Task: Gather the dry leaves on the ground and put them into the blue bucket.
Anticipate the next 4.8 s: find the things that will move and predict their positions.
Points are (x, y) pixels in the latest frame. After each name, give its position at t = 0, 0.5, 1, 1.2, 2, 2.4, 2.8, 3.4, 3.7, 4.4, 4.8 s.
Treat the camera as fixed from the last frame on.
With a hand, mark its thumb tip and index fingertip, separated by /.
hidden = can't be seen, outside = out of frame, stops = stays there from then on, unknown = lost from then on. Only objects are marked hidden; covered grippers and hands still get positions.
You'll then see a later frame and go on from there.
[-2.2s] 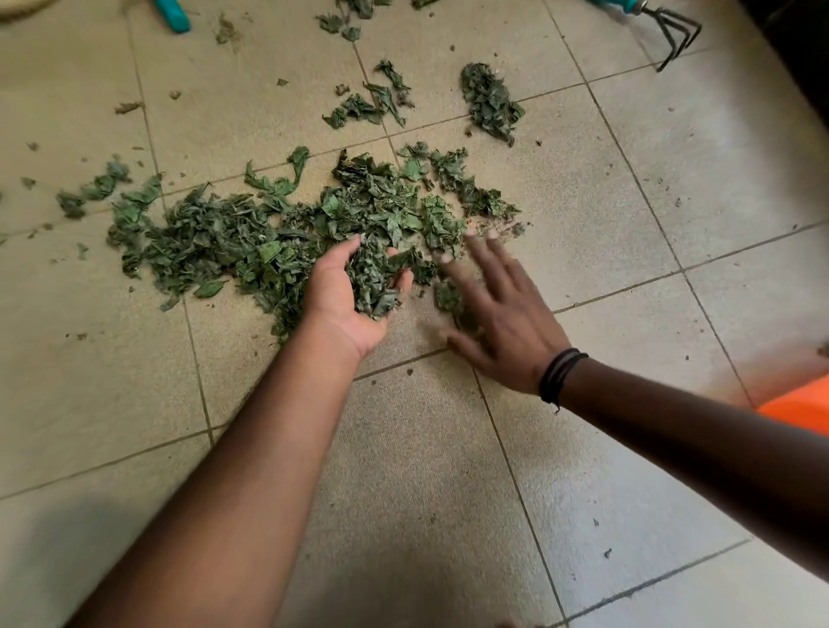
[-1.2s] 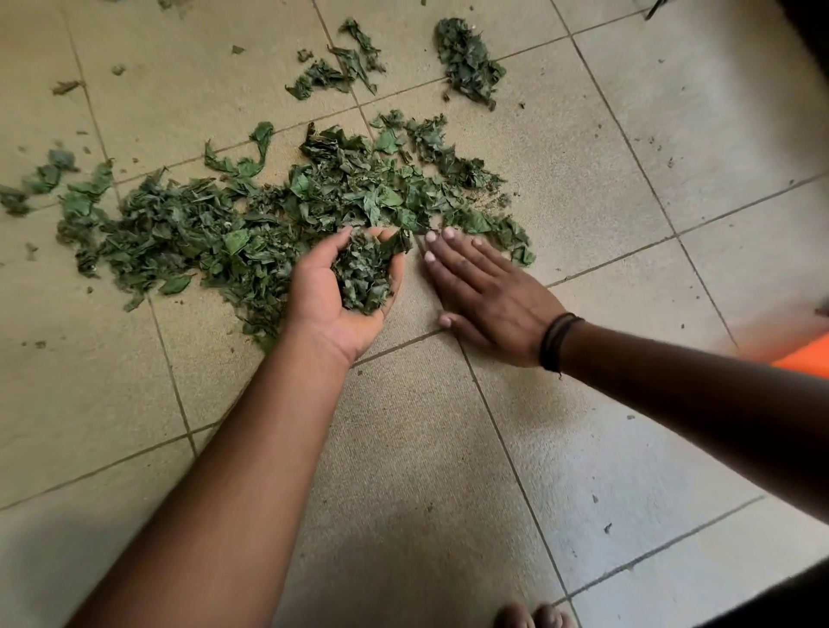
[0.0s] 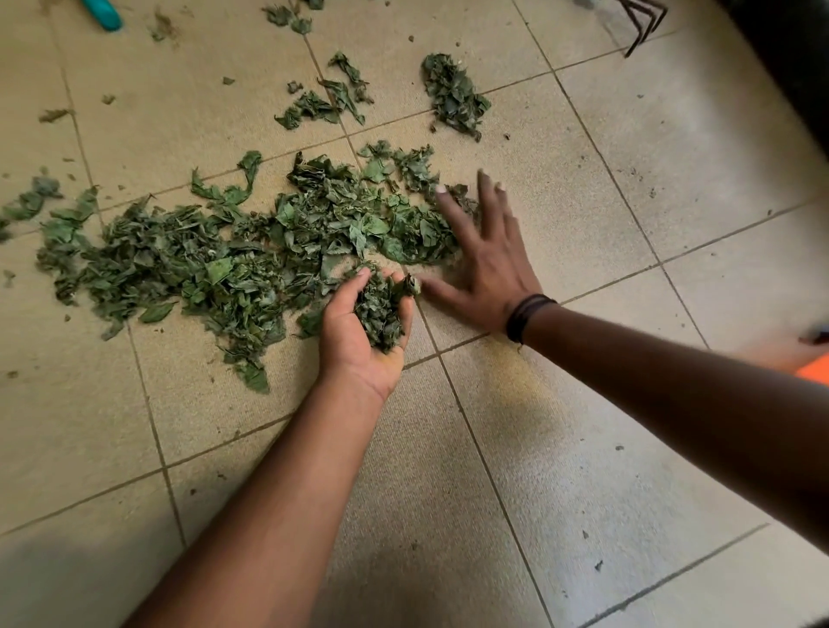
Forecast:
handful of dry green leaves: (381, 308) (377, 310) (414, 305) (403, 303) (422, 287) (406, 263) (426, 300) (391, 283) (381, 290) (480, 255) hidden
left hand: (377, 271)/(383, 269) (375, 273)/(382, 274) (404, 263)/(417, 259) (390, 267)/(400, 258) (435, 241)/(446, 240) (412, 208)/(429, 206) (439, 253)/(461, 256) (376, 238)/(397, 233) (366, 250)/(385, 240) (414, 188)/(468, 196) unknown
right hand: (417, 275)/(444, 191) (479, 246)/(490, 203) (451, 259)/(445, 230) (485, 233)/(481, 210) (516, 270)/(506, 248) (457, 272)/(447, 264) (442, 304)/(435, 292) (501, 263)/(498, 228) (434, 343)/(440, 286) (520, 216)/(485, 209) unknown

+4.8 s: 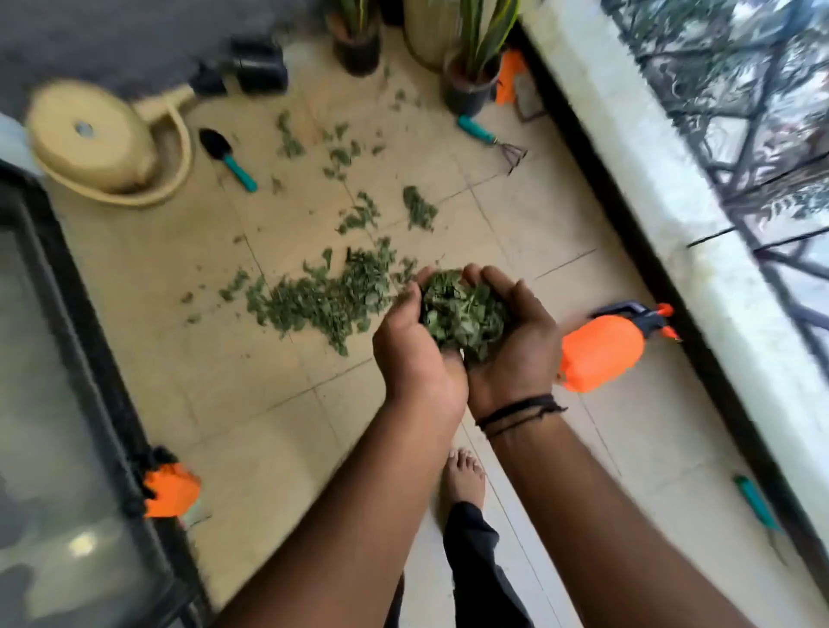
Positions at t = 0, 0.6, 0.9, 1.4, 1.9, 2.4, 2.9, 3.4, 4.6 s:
handful of dry green leaves: (461, 312) hidden hidden hidden hidden hidden hidden hidden outside

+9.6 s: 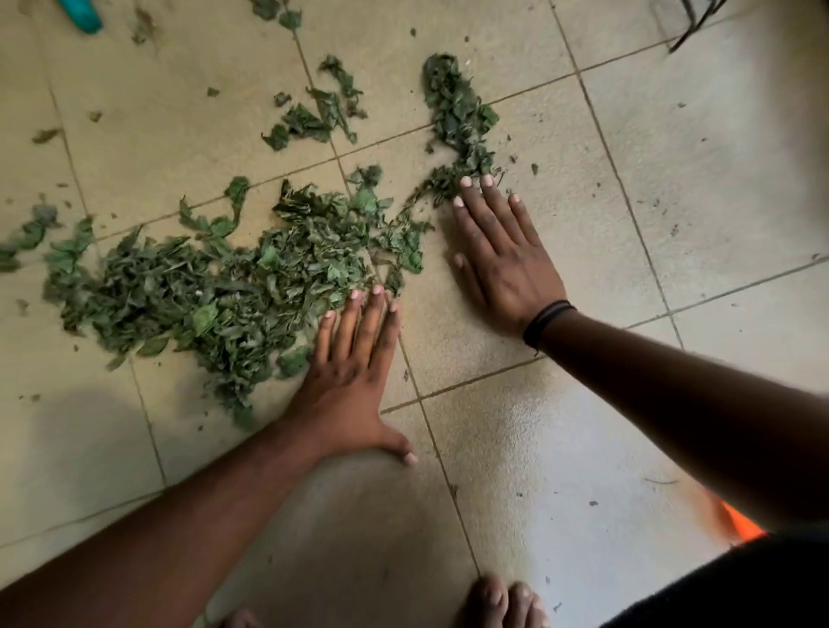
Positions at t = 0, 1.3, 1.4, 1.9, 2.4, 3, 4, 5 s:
large pile of dry green leaves: (233, 291) (233, 291) (233, 291) (233, 291) (233, 291) (233, 291) (270, 252) (309, 206)
small clump of dark dry leaves: (459, 110) (459, 110) (459, 110) (459, 110) (423, 99) (394, 160) hidden hidden
left hand: (426, 464)/(388, 305) (399, 382)/(410, 202) (402, 384)/(411, 204) (404, 381)/(404, 203) (412, 370)/(403, 196) (395, 328)/(398, 212) (179, 319)/(157, 257) (17, 316)/outside
right hand: (463, 247)/(467, 193) (689, 204)/(776, 182) (774, 219)/outside (545, 176)/(600, 137) (444, 103)/(472, 62) (432, 192)/(474, 127) (209, 431)/(184, 378) (131, 313)/(106, 277)

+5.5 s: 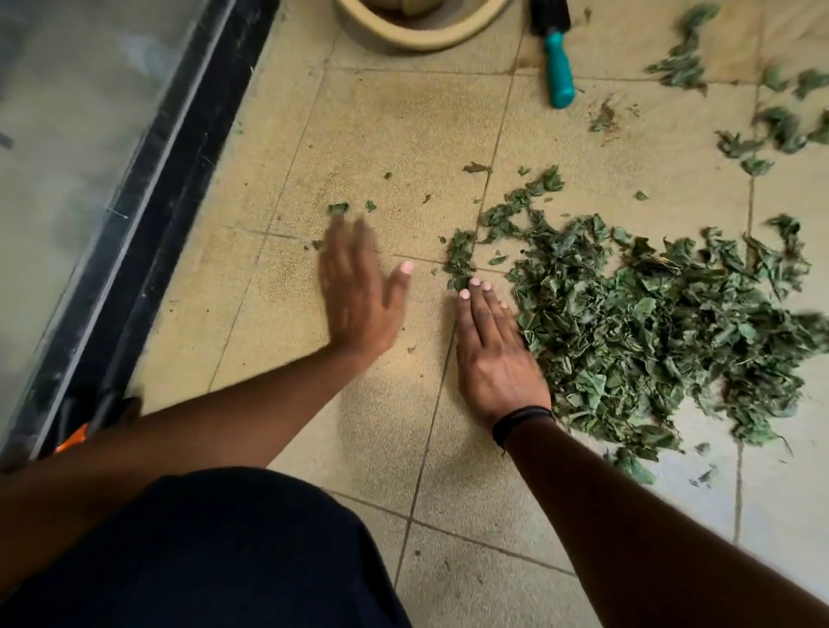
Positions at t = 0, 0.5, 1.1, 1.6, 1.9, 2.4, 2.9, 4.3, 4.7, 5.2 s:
left hand: (388, 258)/(333, 225) (462, 231)/(453, 188) (396, 263)/(373, 226) (397, 254)/(376, 222) (402, 285)/(368, 212) (361, 253)/(261, 193) (362, 255)/(270, 185) (360, 252)/(259, 185) (363, 255)/(272, 184) (448, 240)/(413, 118)
right hand: (484, 341)/(474, 286) (495, 341)/(479, 283) (402, 428)/(379, 385) (396, 369)/(417, 311) (400, 356)/(414, 301) (430, 288)/(412, 253) (396, 170)/(405, 121) (291, 139)/(324, 114) (419, 183)/(455, 141) (493, 195)/(520, 174)

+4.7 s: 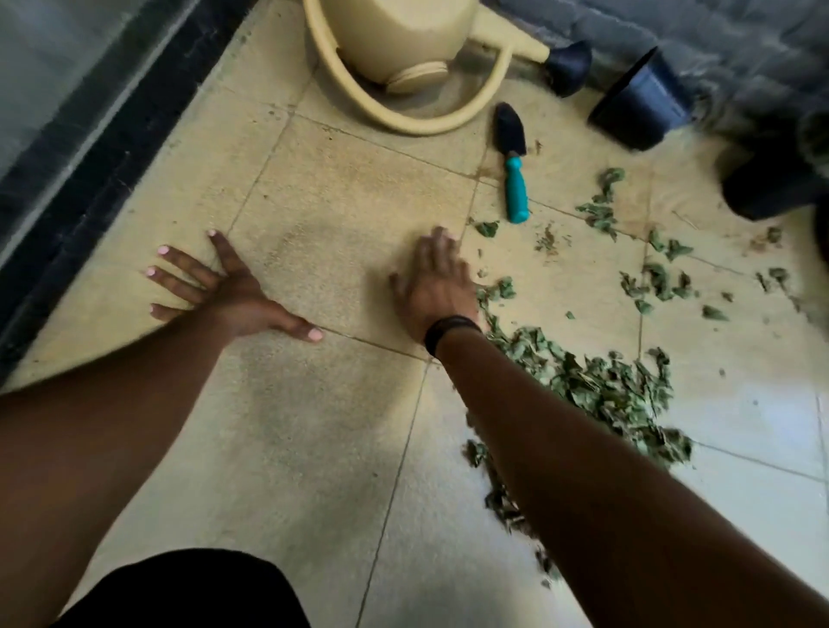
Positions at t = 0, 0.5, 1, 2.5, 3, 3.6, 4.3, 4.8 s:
large pile of dry green leaves: (596, 395) (596, 395) (596, 395) (596, 395) (544, 448) (552, 433) stops
left hand: (327, 341)/(216, 234) (420, 340)/(393, 206) (463, 360)/(431, 229) (420, 366)/(437, 233) (440, 364)/(438, 229) (488, 338)/(474, 208) stops
right hand: (392, 271)/(427, 234) (463, 301)/(483, 280) (486, 277)/(488, 278) (430, 283)/(450, 237) (523, 321)/(544, 299) (528, 239)/(543, 220) (572, 204)/(585, 193) (634, 230)/(649, 228)

